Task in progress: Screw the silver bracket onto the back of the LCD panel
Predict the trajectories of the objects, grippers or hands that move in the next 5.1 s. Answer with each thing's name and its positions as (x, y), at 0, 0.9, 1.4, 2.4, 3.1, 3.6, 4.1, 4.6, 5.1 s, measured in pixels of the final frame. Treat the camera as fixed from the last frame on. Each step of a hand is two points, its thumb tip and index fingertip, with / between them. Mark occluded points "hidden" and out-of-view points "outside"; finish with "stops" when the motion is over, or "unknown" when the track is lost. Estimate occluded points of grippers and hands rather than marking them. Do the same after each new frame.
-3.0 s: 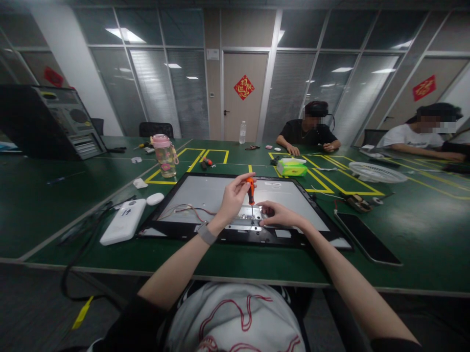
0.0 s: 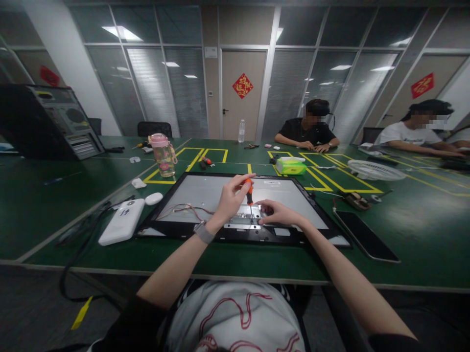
orange and black screwdriver: (250, 198) (249, 198) (253, 198) (248, 198) (249, 197) (251, 199) (247, 196) (228, 190) (228, 194)
left hand: (251, 184)/(257, 178) (254, 186)/(254, 177) (259, 194)/(255, 177) (253, 184)/(255, 177) (251, 184)/(255, 175) (254, 188)/(260, 178) (249, 188)/(253, 171) (230, 178)/(222, 166) (232, 186)/(228, 174)

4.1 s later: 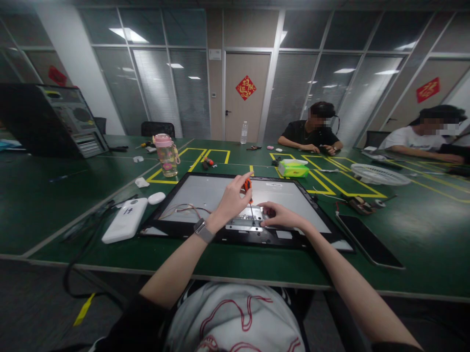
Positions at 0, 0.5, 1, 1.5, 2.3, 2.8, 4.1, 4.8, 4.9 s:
orange and black screwdriver: (250, 198) (230, 191) (230, 196) stops
left hand: (252, 189)/(256, 173) (233, 179)/(225, 167) (235, 187)/(231, 175) (235, 184)/(235, 183) (228, 178)/(236, 176) (230, 179)/(235, 174) (229, 180)/(237, 176) (235, 182)/(237, 178) (233, 182)/(238, 177)

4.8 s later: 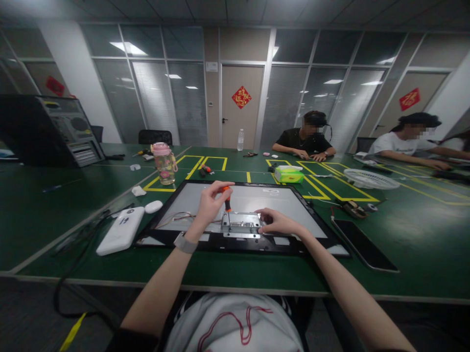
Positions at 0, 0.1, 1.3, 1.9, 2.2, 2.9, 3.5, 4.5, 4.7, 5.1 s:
left hand: (232, 190)/(234, 185) (231, 190)/(235, 185) (231, 191)/(236, 187) (233, 192)/(234, 189) (231, 191)/(233, 189) (228, 187)/(234, 187) (230, 188)/(230, 187) (229, 187)/(230, 188) (224, 185)/(229, 185) (228, 186)/(230, 182)

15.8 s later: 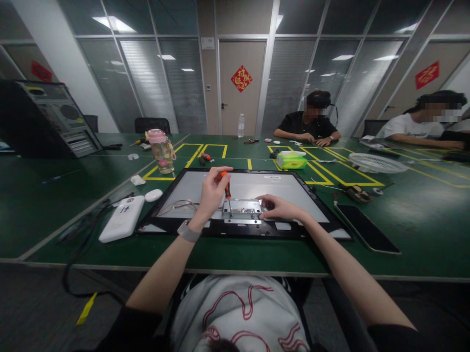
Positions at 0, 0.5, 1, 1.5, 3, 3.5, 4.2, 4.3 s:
orange and black screwdriver: (228, 193) (228, 192) (229, 193) (228, 193) (228, 186) (244, 195) stops
left hand: (230, 175)/(232, 171) (225, 172)/(233, 170) (225, 172)/(233, 174) (229, 174)/(233, 173) (228, 175)/(225, 164) (244, 184)/(241, 175) stops

